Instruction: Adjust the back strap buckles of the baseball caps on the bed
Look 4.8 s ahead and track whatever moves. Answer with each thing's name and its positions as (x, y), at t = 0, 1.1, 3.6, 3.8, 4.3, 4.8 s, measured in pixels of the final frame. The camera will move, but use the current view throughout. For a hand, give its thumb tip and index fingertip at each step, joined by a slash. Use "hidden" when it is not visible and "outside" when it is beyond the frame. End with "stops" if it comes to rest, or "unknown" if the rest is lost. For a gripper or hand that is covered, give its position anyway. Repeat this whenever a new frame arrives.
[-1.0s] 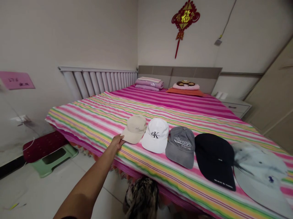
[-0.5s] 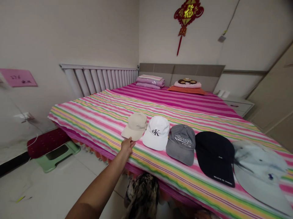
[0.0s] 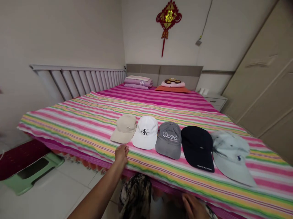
left hand: (126, 144)/(125, 145) (122, 140)/(122, 143) (134, 163)/(127, 146) (143, 174)/(140, 173) (130, 159)/(129, 161) (123, 138)/(121, 133)
right hand: (181, 193)/(180, 191) (184, 166)/(186, 168) unknown

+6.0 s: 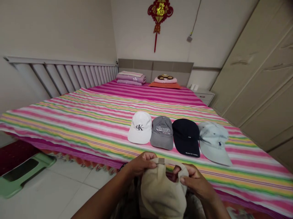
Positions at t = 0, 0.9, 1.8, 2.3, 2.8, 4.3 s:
beige baseball cap: (163, 190) (162, 201) (161, 203) (153, 193) (133, 161) (116, 125)
white CK baseball cap: (140, 127) (140, 127) (140, 127) (140, 127) (140, 127) (153, 140)
left hand: (156, 166)/(156, 165) (164, 172)/(164, 172) (163, 170)/(159, 171) (148, 153)/(148, 158) unknown
right hand: (182, 177)/(174, 168) (171, 170)/(168, 161) (174, 167)/(171, 158) (161, 181)/(158, 171) (157, 139)/(158, 138) (164, 159)/(165, 157)

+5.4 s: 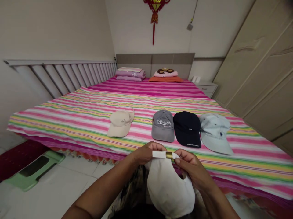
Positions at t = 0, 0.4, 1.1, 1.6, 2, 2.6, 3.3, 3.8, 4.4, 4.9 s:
white CK baseball cap: (169, 186) (171, 188) (151, 174) (139, 161) (118, 110) (118, 115) (118, 122) stops
gray Always baseball cap: (163, 125) (163, 125) (163, 125) (163, 125) (163, 125) (163, 125) (148, 135) (158, 161) (164, 182) (165, 184)
left hand: (166, 156)/(167, 156) (167, 155)/(163, 156) (133, 142)/(138, 144) (125, 158)/(127, 150) (111, 110)/(111, 109) unknown
right hand: (174, 158)/(175, 160) (177, 157)/(180, 164) (167, 152)/(166, 149) (156, 136)/(153, 136) (162, 147)/(159, 149) (166, 142)/(168, 142) (165, 150)/(165, 152) (184, 150)/(174, 149) (175, 154)/(177, 153) (174, 154)/(174, 156)

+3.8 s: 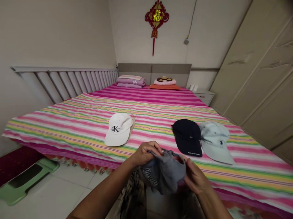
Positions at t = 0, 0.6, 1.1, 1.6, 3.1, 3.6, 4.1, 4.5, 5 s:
gray Always baseball cap: (164, 172) (171, 190) (170, 194) (166, 192) (166, 193) (166, 194) (165, 196) (165, 198) (167, 198)
left hand: (159, 157)/(161, 157) (163, 163)/(169, 160) (167, 166)/(169, 165) (171, 167)/(167, 167) (171, 168)/(167, 170) (170, 171)/(168, 173) (169, 171)/(167, 174) (170, 175)/(168, 176) (170, 176)/(168, 176)
right hand: (187, 159)/(176, 158) (178, 164)/(180, 163) (177, 163)/(176, 165) (175, 169)/(170, 166) (175, 174)/(168, 165) (175, 173)/(174, 180) (174, 175)/(172, 179) (175, 175)/(177, 178) (173, 183)/(178, 184)

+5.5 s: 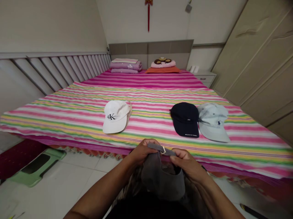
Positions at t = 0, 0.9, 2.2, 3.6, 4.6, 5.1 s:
gray Always baseball cap: (163, 175) (130, 148) (117, 116) (111, 129) stops
navy baseball cap: (185, 119) (185, 119) (185, 119) (175, 172) (158, 172) (113, 130)
left hand: (160, 150)/(159, 148) (112, 121)/(113, 119) (117, 103)/(114, 102) (167, 146)/(169, 140) (145, 129)/(145, 132) (102, 107)/(105, 103)
right hand: (169, 157)/(172, 162) (154, 115)/(153, 122) (192, 135)/(194, 138) (179, 144)/(178, 147) (176, 153)/(168, 149) (134, 111)/(133, 111)

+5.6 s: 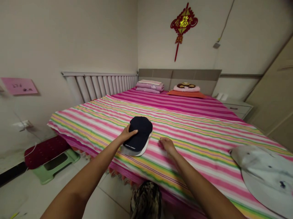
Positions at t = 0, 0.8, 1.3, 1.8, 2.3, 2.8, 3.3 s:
navy baseball cap: (138, 133) (144, 131) (147, 133) stops
light blue baseball cap: (266, 176) (269, 175) (227, 161) outside outside outside outside
left hand: (138, 129)/(134, 123) (137, 132)/(135, 134) (181, 148)/(188, 156) (203, 180)/(208, 169) (217, 206)/(215, 195) (217, 209)/(215, 200) (215, 214)/(215, 205)
right hand: (160, 136)/(159, 140) (274, 200)/(280, 200) (238, 196)/(237, 193) (246, 199)/(237, 192) (242, 214)/outside (229, 209)/outside (233, 213)/outside

